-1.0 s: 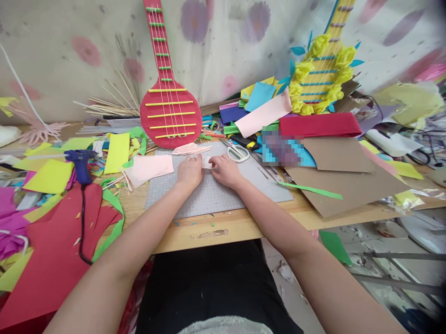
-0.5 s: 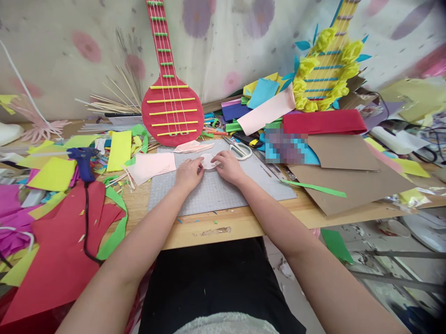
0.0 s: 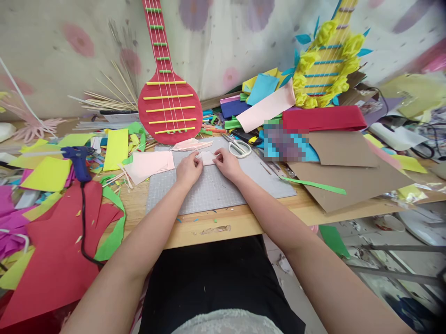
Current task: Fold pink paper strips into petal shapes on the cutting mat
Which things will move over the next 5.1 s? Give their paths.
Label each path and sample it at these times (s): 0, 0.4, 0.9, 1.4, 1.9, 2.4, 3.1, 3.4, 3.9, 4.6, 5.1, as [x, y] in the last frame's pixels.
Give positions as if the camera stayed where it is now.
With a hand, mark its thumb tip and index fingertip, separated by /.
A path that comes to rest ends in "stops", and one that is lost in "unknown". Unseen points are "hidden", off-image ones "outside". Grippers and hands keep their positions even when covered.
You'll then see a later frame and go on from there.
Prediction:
left hand: [201, 161]/[199, 154] [201, 163]/[199, 153] [201, 163]/[203, 159] [206, 163]/[206, 163] [200, 165]/[205, 162] [187, 154]/[196, 147] [200, 164]/[207, 154] [213, 169]/[211, 151] [186, 164]/[197, 149] [195, 168]/[200, 152] [195, 165]/[199, 152]
right hand: [215, 161]/[214, 156] [214, 159]/[214, 158] [213, 159]/[214, 159] [212, 161]/[213, 156] [221, 159]/[220, 155] [227, 156]/[223, 153] [225, 156]/[224, 153] [226, 156]/[224, 152] [206, 167]/[205, 165] [215, 163]/[210, 162] [212, 163]/[208, 164]

